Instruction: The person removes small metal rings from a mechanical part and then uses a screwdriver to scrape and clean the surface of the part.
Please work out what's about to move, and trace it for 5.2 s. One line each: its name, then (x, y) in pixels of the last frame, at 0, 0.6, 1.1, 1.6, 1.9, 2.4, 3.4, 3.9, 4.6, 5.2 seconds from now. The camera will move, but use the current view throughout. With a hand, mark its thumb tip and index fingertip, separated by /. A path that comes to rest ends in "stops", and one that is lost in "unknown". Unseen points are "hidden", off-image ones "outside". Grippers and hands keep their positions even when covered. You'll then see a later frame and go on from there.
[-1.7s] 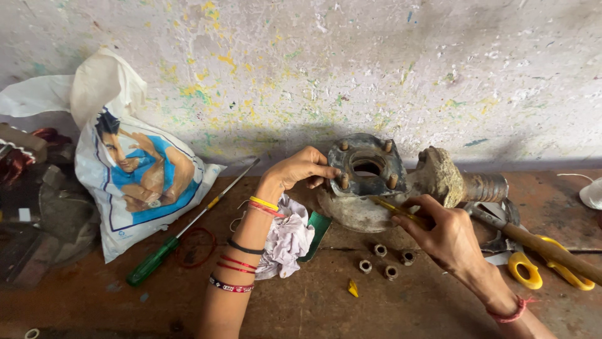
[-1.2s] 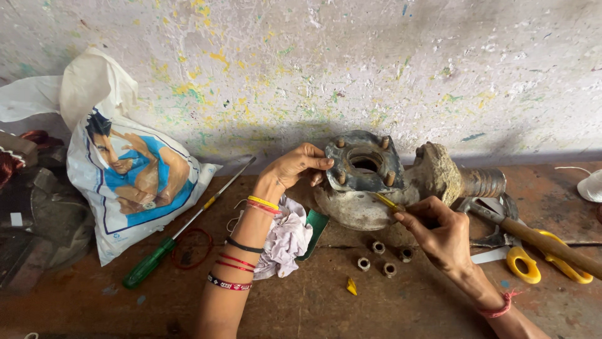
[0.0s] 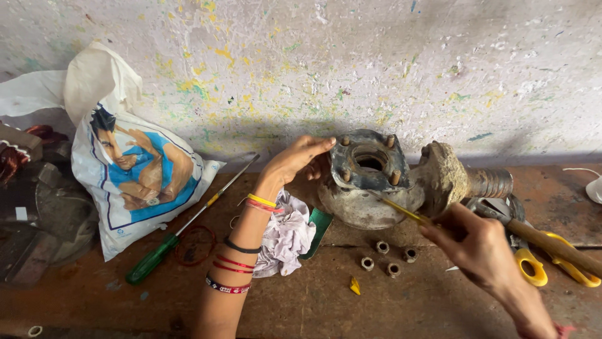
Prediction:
small yellow screwdriver: (412, 216) (423, 177) (405, 172) (400, 158) (381, 136) (373, 133) (380, 180) (379, 182) (380, 176) (380, 177)
left hand: (332, 143)/(331, 159) (338, 137)/(342, 139) (340, 138)/(342, 139) (344, 140)/(348, 142) (344, 141)/(346, 141) (342, 140)/(346, 138) (338, 138)/(340, 141) (342, 132)/(346, 127) (347, 138)/(348, 138) (350, 143)/(350, 143)
right hand: (427, 231)/(439, 228) (424, 182)/(429, 169) (411, 178)/(410, 165) (403, 164)/(398, 152) (389, 135)/(390, 130) (381, 126)/(385, 124) (400, 205)/(394, 188) (392, 206)/(388, 188) (393, 203)/(388, 185) (393, 200)/(388, 184)

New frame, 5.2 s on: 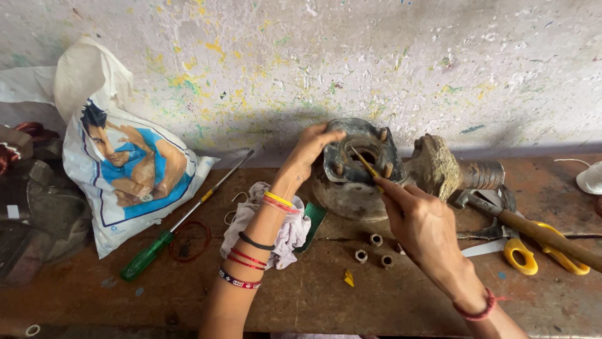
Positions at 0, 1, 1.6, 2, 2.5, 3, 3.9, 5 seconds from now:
small yellow screwdriver: (373, 171) (375, 170) (366, 172) (385, 179) (400, 204) (374, 193) (369, 180) (417, 198)
left hand: (343, 138)/(343, 138) (333, 127)/(338, 131) (342, 132)/(342, 113) (343, 147)/(332, 123) (343, 147)/(334, 159) (344, 158)/(333, 171) (354, 134)/(345, 150) (384, 183)/(372, 155)
right hand: (386, 195)/(381, 178) (393, 190)/(387, 176) (380, 196)/(375, 178) (404, 204)/(400, 187) (429, 233)/(422, 210) (380, 206)/(374, 186) (377, 190)/(366, 176) (422, 215)/(421, 190)

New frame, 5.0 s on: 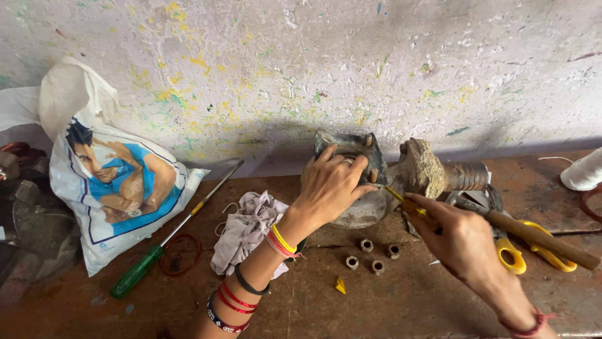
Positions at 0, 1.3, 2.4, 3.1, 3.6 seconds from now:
small yellow screwdriver: (408, 203) (427, 167) hidden (448, 204) (439, 225)
left hand: (376, 189)/(362, 162) (367, 174)/(352, 176) (350, 139)/(362, 127) stops
right hand: (414, 221)/(411, 196) (443, 178)/(427, 165) (408, 185)/(399, 181) (486, 227)/(483, 213) (461, 236)/(453, 226)

